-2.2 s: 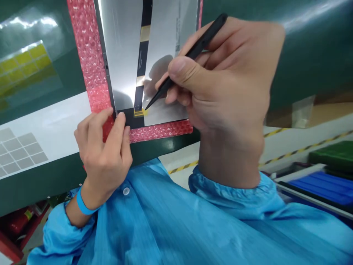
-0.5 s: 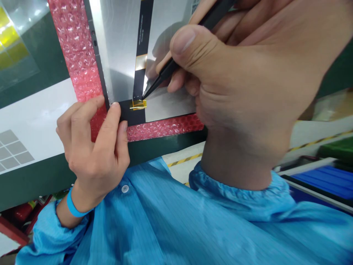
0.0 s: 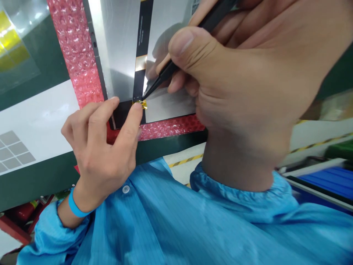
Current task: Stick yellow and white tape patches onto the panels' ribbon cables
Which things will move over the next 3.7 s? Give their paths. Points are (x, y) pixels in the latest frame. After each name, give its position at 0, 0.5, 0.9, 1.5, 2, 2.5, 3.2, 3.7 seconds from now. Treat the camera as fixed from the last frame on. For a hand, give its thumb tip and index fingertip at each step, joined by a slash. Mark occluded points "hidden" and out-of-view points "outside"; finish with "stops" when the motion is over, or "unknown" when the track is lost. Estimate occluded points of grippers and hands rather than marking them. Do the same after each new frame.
black tweezers: (185, 50) (208, 44) (209, 41) (231, 17) (196, 46) outside outside hidden
yellow tape patch: (141, 105) (143, 104) (141, 107) (139, 112) stops
white tape patch: hidden hidden hidden hidden hidden (22, 150) (21, 151) (61, 114)
left hand: (136, 132)/(144, 108) (154, 137)/(144, 100) (151, 138)/(147, 101) (152, 134)/(155, 100) (30, 176)/(13, 148) (35, 168)/(16, 151) (37, 167)/(3, 146) (21, 166)/outside
right hand: (163, 33)/(181, 50) (209, 5)/(210, 28) (207, 7)/(223, 12) outside/(230, 22) (170, 26)/(194, 44) outside outside unknown

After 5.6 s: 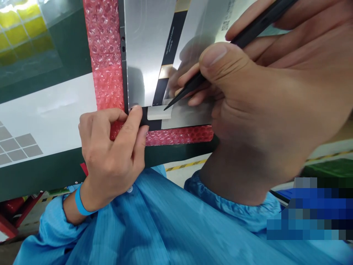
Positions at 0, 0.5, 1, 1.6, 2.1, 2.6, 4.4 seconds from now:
black tweezers: (229, 50) hidden hidden (221, 57) (227, 50) (273, 38) (225, 60)
display panel on pink bubble wrap: (179, 40) (179, 40) (179, 40) (179, 40) (179, 40) (179, 40) (152, 50)
white tape patch: (159, 113) (158, 113) (158, 113) (159, 112) (158, 112) (152, 112) outside
left hand: (139, 131)/(144, 109) (140, 129)/(148, 118) (141, 130)/(148, 118) (145, 130)/(155, 111) (147, 133)/(152, 107) (153, 135)/(157, 106) (122, 50)/(103, 75)

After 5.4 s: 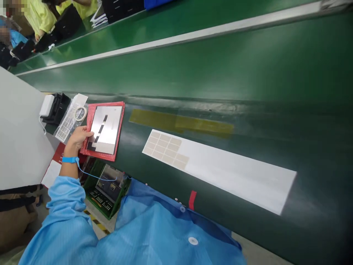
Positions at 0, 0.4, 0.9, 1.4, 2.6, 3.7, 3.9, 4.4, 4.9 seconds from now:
black tweezers: outside outside outside outside outside (297, 109) (300, 110) (300, 110) (297, 112)
display panel on pink bubble wrap: (105, 130) (108, 138) stops
left hand: (96, 126)/(95, 129) (251, 51)/(232, 54) outside unknown

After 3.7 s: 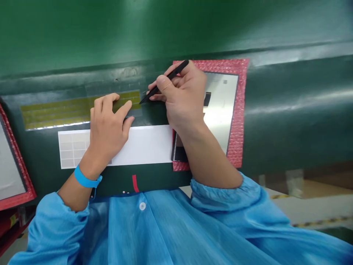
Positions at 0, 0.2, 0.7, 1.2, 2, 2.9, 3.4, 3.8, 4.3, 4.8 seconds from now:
black tweezers: (164, 81) (166, 81) (167, 82) (165, 84) (226, 93) (264, 130) (253, 130) stops
yellow tape patch: (136, 105) (136, 105) (136, 105) (138, 110) (184, 125) (227, 150) (222, 148) (223, 147) (226, 148) (226, 147)
left hand: (128, 118)/(130, 105) (129, 118)/(132, 108) (130, 118)/(135, 110) (131, 119)/(133, 105) (124, 110)/(131, 99) (190, 161)/(201, 150) stops
right hand: (154, 74)/(165, 78) (156, 78)/(168, 79) (156, 81)/(167, 81) (152, 81)/(165, 81) (217, 81)/(226, 88) (246, 122)/(259, 128) (240, 122)/(264, 131) (242, 122)/(258, 129) (240, 121)/(263, 129) (242, 120)/(260, 132)

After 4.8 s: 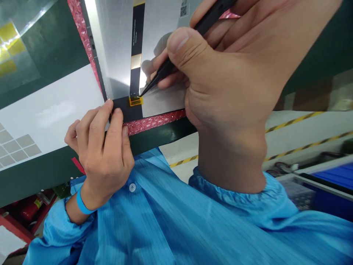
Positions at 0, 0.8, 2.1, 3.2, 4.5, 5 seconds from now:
black tweezers: (186, 44) (186, 45) (200, 41) (150, 78) (10, 134) (21, 98)
yellow tape patch: (136, 101) (136, 101) (133, 102) (137, 111) stops
white tape patch: hidden hidden hidden hidden (26, 163) (27, 146)
left hand: (123, 131)/(127, 112) (126, 131)/(131, 109) (149, 132)/(152, 98) (56, 156)/(47, 136) (54, 158)/(29, 137) (43, 155)/(13, 136)
right hand: (162, 29)/(191, 43) (167, 41)/(187, 42) (180, 11)/(206, 25) (124, 70)/(154, 66) outside/(16, 128) outside/(36, 79)

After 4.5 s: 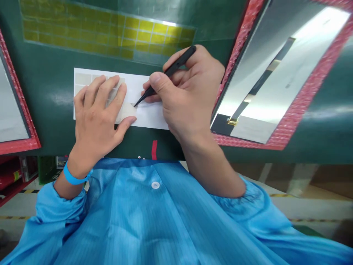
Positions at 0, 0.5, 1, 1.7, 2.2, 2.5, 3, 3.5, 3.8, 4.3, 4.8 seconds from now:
black tweezers: (165, 75) (269, 49) outside outside outside (351, 75) (351, 76) outside outside outside outside
white tape patch: (129, 110) (185, 92) (273, 110) (269, 107) (260, 109) (262, 109) (263, 109) (267, 109) (265, 108) (237, 110) (237, 110)
left hand: (137, 121)/(131, 91) (124, 114)/(129, 81) (236, 115)/(248, 103) (231, 113)/(243, 103) (240, 113)/(250, 106) (242, 116)/(244, 111) (242, 115)/(247, 112) (241, 117)/(252, 114) (229, 118)/(246, 111) (231, 136)/(250, 109) (231, 136)/(253, 108)
right hand: (146, 71)/(167, 74) (292, 14)/(266, 45) outside (321, 66)/(348, 71) (311, 70)/(342, 71) (310, 74)/(342, 72) (309, 73)/(351, 68) (317, 72)/(350, 80) (331, 70)/outside (351, 67)/outside (339, 72)/outside

